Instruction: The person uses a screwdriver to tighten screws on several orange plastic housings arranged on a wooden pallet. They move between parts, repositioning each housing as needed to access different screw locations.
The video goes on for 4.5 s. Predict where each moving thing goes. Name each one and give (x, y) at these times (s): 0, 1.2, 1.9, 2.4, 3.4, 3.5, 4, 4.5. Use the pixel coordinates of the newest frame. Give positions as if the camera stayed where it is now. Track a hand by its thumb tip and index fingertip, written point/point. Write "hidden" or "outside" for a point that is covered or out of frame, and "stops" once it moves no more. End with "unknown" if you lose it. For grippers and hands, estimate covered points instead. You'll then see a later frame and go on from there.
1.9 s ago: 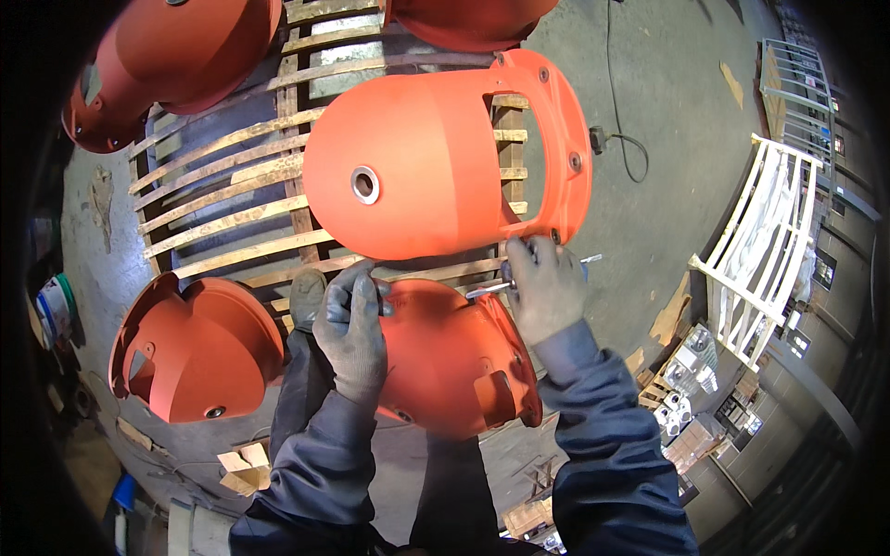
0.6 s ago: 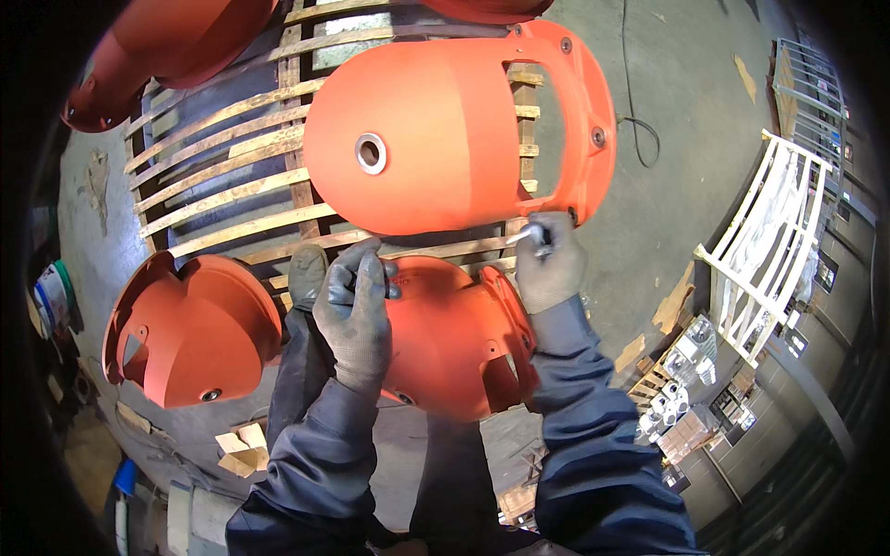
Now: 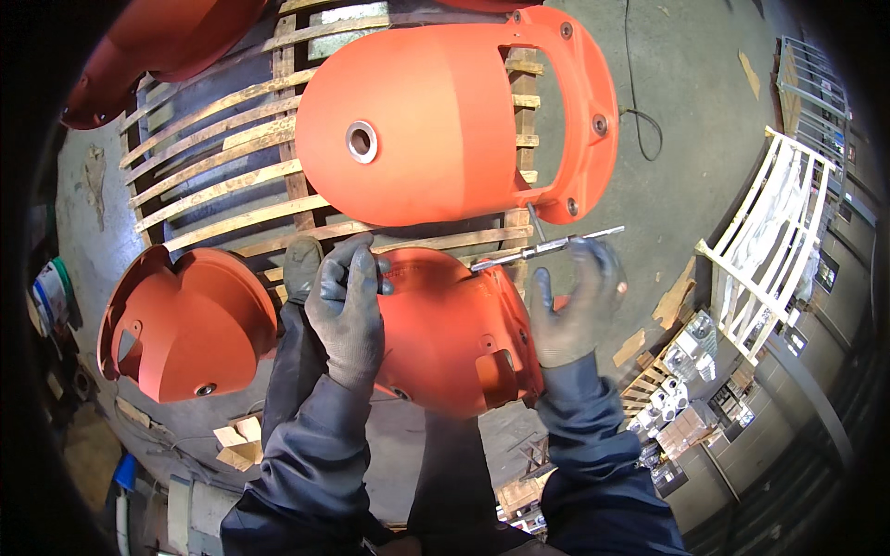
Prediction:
metal T-handle tap wrench: (545, 247) (539, 252) (547, 247) (545, 248) (542, 249) (542, 250) (549, 244) (562, 238)
left hand: (360, 255)/(367, 240) (363, 257)/(367, 246) (367, 257)/(372, 243) (371, 259)/(376, 248) (365, 254)/(369, 242) (365, 255)/(370, 243) (361, 255)/(368, 241) (522, 204)/(531, 149)
right hand: (552, 266)/(577, 241) (543, 260)/(542, 229) (569, 215)/(546, 209) (534, 245)/(534, 231) (535, 257)/(534, 230) (534, 239)/(532, 225) (541, 206)/(537, 211) (503, 377)/(496, 360)

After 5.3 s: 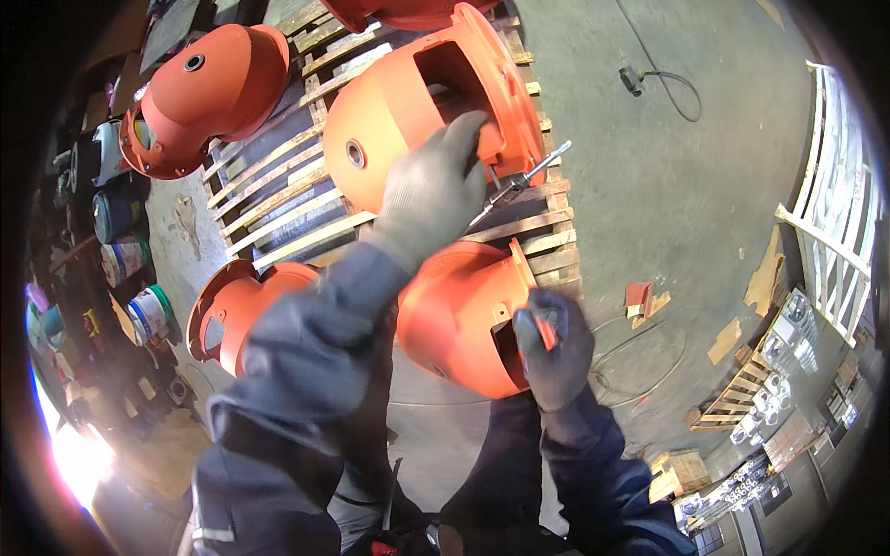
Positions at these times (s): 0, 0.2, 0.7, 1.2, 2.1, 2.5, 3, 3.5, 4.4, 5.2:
metal T-handle tap wrench: (517, 183) (509, 197) (501, 194) (513, 192) (523, 191) (499, 206) (513, 195) (513, 200) (526, 206) (548, 196)
left hand: (473, 163)/(473, 121) (413, 309)/(408, 282) (439, 311)/(442, 295) (424, 292)/(428, 277) (427, 291)/(429, 275) (428, 291)/(429, 277) (429, 290)/(432, 276) (430, 286)/(433, 274) (435, 281)/(436, 271) (408, 274)/(403, 260)
right hand: (523, 319)/(541, 298) (511, 210)/(496, 175) (483, 184)/(495, 174) (491, 176)/(488, 180) (492, 198)/(501, 178) (511, 200)/(495, 175) (505, 204)/(507, 175) (515, 198)/(521, 196) (539, 197)/(541, 198) (546, 203)/(566, 177)

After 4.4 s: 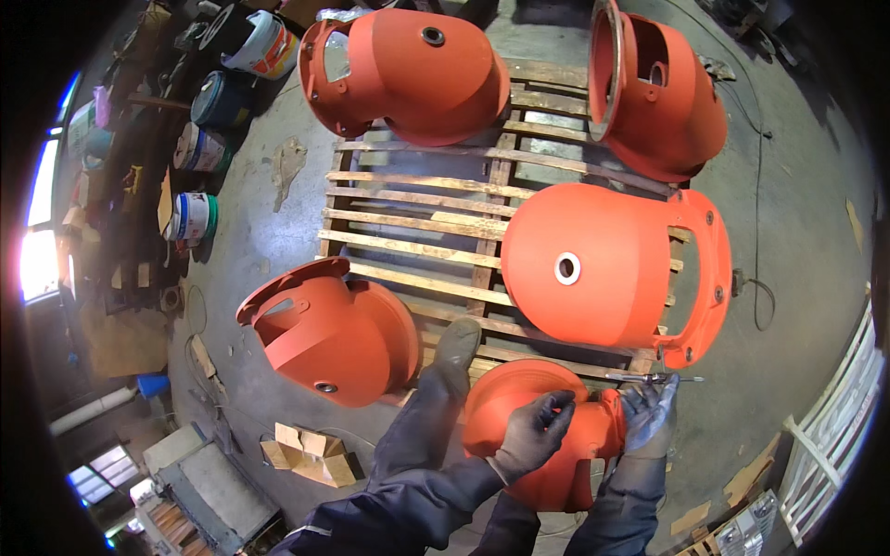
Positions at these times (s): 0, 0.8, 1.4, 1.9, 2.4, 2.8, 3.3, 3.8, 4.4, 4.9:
metal T-handle tap wrench: (654, 378) (672, 378) (665, 374) (657, 380) (668, 379) (664, 379) (660, 380) (662, 378) (659, 383) (675, 380)
left hand: (570, 411)/(570, 401) (562, 399)/(562, 385) (557, 398)/(556, 381) (554, 402)/(556, 388) (561, 403)/(562, 396) (564, 400)/(566, 391) (563, 394)/(564, 384) (558, 385)/(560, 376) (558, 381)/(560, 375) (557, 366)/(559, 356)
right hand: (673, 380)/(665, 376) (673, 385)/(693, 371) (676, 381)/(686, 349) (647, 364)/(645, 357) (675, 383)/(691, 372) (660, 363)/(653, 360) (665, 391)/(696, 373) (650, 372)/(657, 358) (683, 388)/(679, 383) (657, 377)/(666, 355)

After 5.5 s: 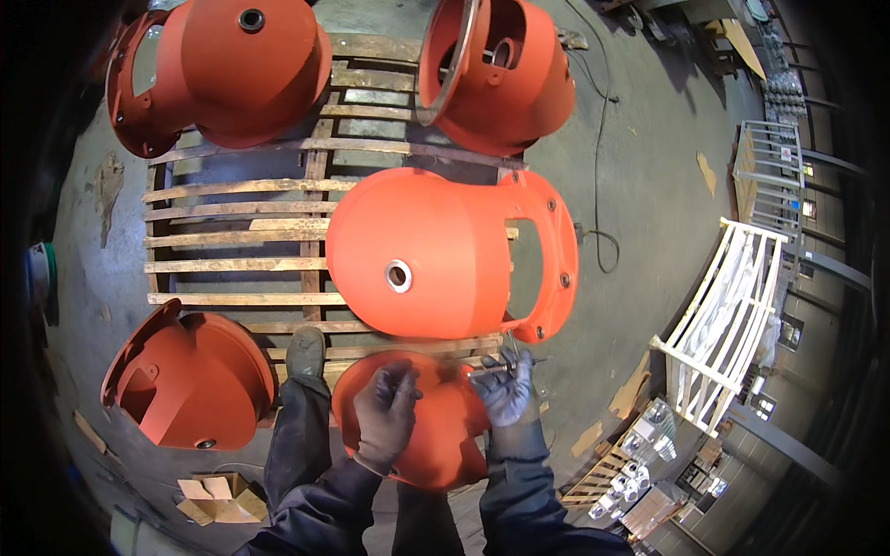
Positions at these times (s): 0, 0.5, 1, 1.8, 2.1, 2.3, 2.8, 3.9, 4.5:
metal T-handle tap wrench: (508, 367) (508, 365) (525, 354) (539, 420) (535, 503) (545, 545) outside outside outside
left hand: (412, 376)/(412, 368) (417, 398)/(416, 385) (420, 402)/(419, 390) (425, 402)/(422, 390) (443, 429)/(442, 413) (499, 518)/(499, 504) outside outside outside
right hand: (524, 362)/(511, 354) (511, 364)/(530, 334) (507, 354)/(508, 342) (530, 416)/(543, 398) (519, 495)/(528, 480) (532, 542)/(540, 527) outside outside outside

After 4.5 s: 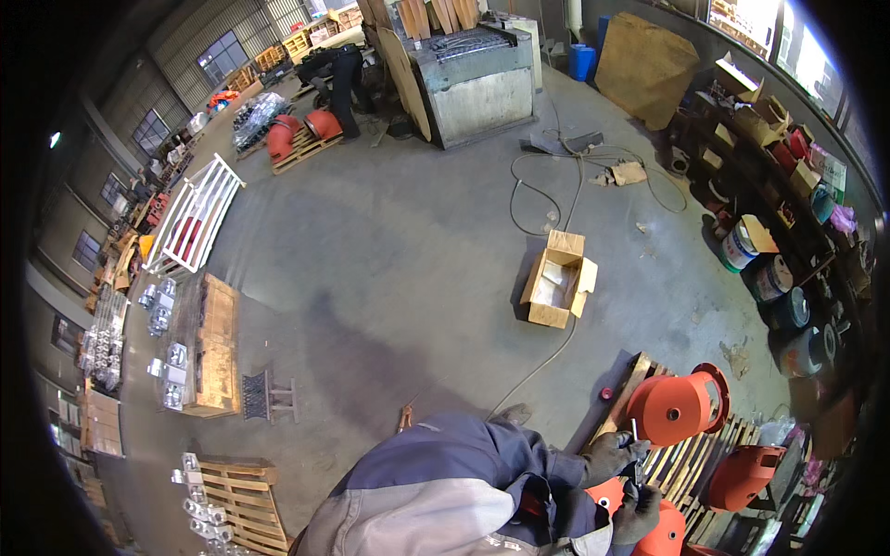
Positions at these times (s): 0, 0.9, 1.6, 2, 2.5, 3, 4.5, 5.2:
metal T-handle tap wrench: (636, 470) (633, 439) (649, 389) (701, 352) (743, 301) (743, 343) (721, 356) (763, 378)
left hand: (640, 447)/(639, 453) (644, 404)/(653, 406) (668, 337)/(662, 356) (715, 307)/(708, 324) (752, 288)/(752, 292) (753, 246)/(752, 249) (806, 330)/(803, 331) (806, 361)/(801, 359)
right hand: (634, 485)/(638, 491) (625, 449)/(621, 455) (641, 417)/(636, 417) (692, 371)/(689, 371) (733, 304)/(736, 308) (745, 338)/(744, 342) (725, 345)/(721, 345) (763, 376)/(762, 372)

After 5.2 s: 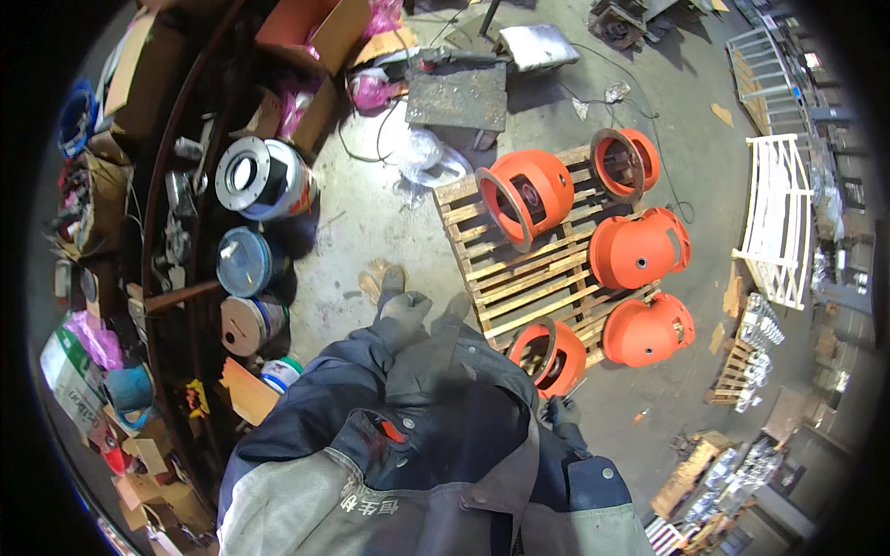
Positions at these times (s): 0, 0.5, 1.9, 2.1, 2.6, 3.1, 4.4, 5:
metal T-handle tap wrench: (563, 399) (543, 382) (532, 414) (530, 411) (501, 430) (526, 389) (516, 386) (535, 359)
left hand: (428, 304)/(426, 307) (399, 344)/(398, 347) (465, 268)/(463, 272) (465, 258)/(462, 259) (435, 253)/(433, 254) (431, 240)/(428, 240) (469, 202)/(462, 203) (491, 200)/(483, 203)
right hand: (553, 394)/(551, 400) (533, 381)/(534, 383) (527, 408)/(533, 407) (527, 402)/(526, 408) (503, 419)/(502, 423) (520, 382)/(521, 387) (502, 379)/(503, 385) (534, 349)/(534, 354)

